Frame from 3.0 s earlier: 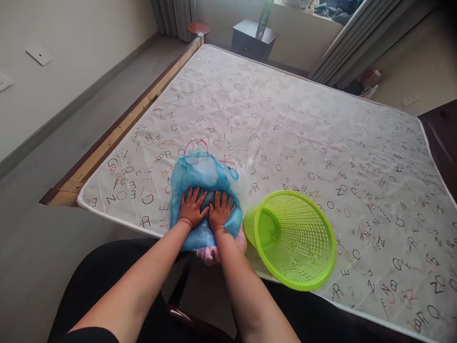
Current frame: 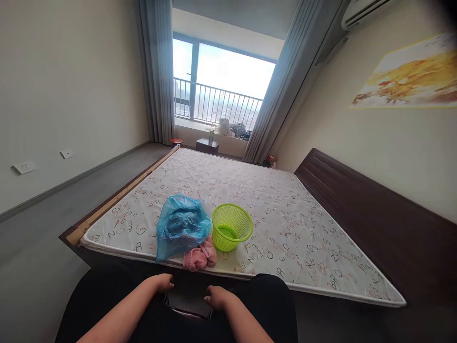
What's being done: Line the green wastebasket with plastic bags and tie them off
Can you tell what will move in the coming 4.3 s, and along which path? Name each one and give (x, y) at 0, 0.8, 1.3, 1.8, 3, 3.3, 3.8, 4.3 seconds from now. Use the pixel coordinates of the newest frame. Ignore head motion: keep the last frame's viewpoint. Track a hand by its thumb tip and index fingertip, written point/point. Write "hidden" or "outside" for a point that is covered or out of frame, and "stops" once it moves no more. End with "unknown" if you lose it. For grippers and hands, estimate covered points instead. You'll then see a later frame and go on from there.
blue plastic drawstring bag: (183, 225) (183, 225) (183, 225) hidden (189, 251) (184, 244) (184, 272) (189, 307)
left hand: (172, 288)/(172, 288) (174, 275)/(171, 276) (157, 244)/(159, 248) unknown
right hand: (206, 302)/(206, 294) (206, 302)/(205, 296) (205, 303)/(205, 297) (205, 301)/(205, 295) (199, 250)/(195, 249) (195, 238)/(193, 239) (201, 262)/(197, 253) (204, 297)/(200, 302)

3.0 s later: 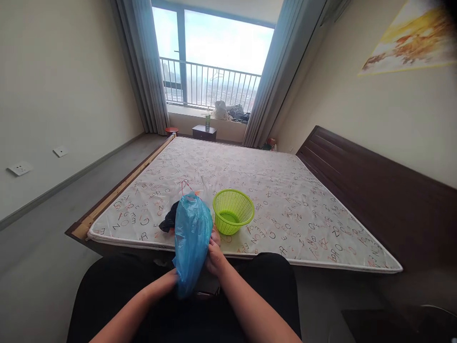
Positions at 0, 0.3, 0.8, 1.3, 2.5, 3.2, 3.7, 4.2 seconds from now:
blue plastic drawstring bag: (192, 238) (187, 232) (187, 258) (194, 289) (242, 212) (238, 219) (234, 215) (240, 215)
right hand: (201, 237)/(197, 235) (196, 225)/(194, 226) (203, 248)/(198, 240) (207, 281)/(203, 285) (247, 204)/(248, 198) (251, 210)/(250, 213) (241, 213)/(244, 218) (268, 210)/(267, 212)

